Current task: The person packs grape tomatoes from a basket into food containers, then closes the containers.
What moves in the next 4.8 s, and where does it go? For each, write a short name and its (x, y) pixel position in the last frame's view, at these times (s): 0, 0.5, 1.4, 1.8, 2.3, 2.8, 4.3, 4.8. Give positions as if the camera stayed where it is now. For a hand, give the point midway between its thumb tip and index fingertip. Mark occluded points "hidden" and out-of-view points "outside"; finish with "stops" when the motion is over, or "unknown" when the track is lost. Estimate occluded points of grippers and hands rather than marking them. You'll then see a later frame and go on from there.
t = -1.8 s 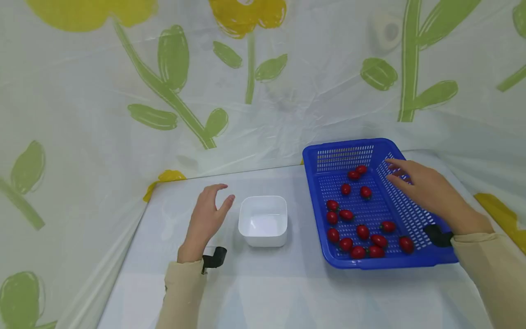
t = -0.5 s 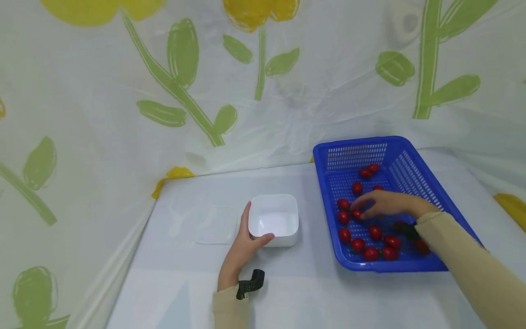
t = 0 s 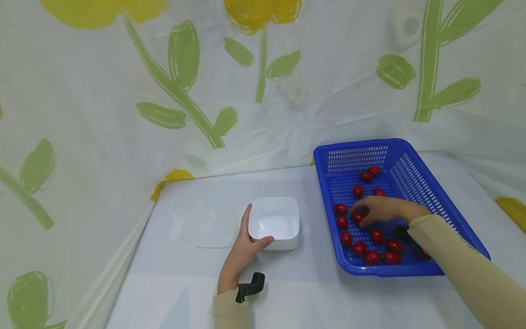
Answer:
red grape tomato: (358, 218) (360, 202) (336, 201) (319, 200) (283, 213) (270, 224) (259, 240) (259, 240)
right hand: (354, 222) (355, 206) (331, 198) (313, 200) (278, 214) (265, 226) (260, 234) (263, 227)

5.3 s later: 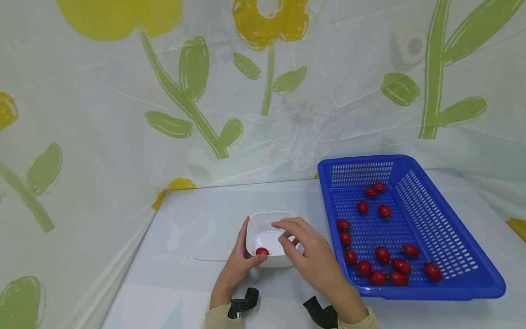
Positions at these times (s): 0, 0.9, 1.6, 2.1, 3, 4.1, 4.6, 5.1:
red grape tomato: (344, 225) (344, 225) (344, 225) (344, 225) (344, 225) (346, 221) (349, 215) (348, 200)
right hand: (273, 233) (302, 216) (334, 202) (342, 212) (342, 227) (344, 225) (346, 219) (345, 203)

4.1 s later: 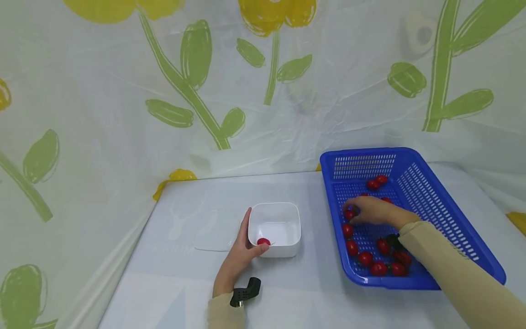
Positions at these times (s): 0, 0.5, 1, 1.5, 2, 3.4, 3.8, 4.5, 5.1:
red grape tomato: (349, 214) (353, 208) (353, 193) (349, 186) (338, 194) (286, 217) (281, 221) (273, 232) (269, 237)
right hand: (346, 218) (348, 212) (348, 196) (341, 189) (330, 195) (279, 218) (274, 222) (267, 235) (265, 237)

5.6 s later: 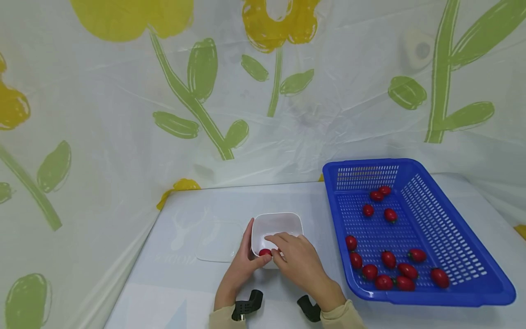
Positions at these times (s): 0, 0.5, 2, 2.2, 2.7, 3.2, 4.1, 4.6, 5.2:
red grape tomato: (351, 242) (351, 242) (351, 242) (351, 242) (351, 242) (351, 242) (351, 242) (350, 234) (358, 215)
right hand: (268, 246) (270, 237) (301, 231) (313, 225) (338, 217) (348, 222) (346, 240) (344, 238) (354, 217)

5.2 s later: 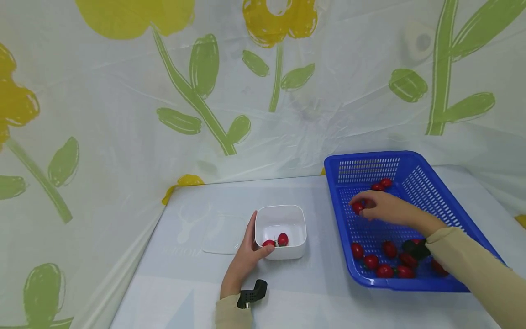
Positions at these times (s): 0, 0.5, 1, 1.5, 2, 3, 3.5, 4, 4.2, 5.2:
red grape tomato: (358, 207) (350, 201) (345, 199) (331, 206) (313, 211) (295, 224) (292, 228) (293, 228) (294, 228) hidden
right hand: (355, 210) (345, 204) (340, 201) (326, 206) (310, 211) (290, 224) (287, 229) (288, 229) (288, 229) (284, 228)

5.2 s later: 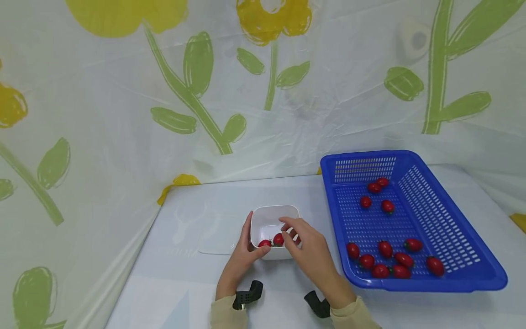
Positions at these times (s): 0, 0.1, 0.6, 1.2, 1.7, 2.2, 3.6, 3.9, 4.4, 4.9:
red grape tomato: (353, 250) (353, 250) (353, 250) (353, 250) (353, 250) (353, 250) (351, 243) (351, 242) (354, 236) (349, 221)
right hand: (280, 228) (278, 230) (291, 227) (314, 223) (347, 210) (362, 223) (350, 244) (349, 244) (351, 238) (346, 222)

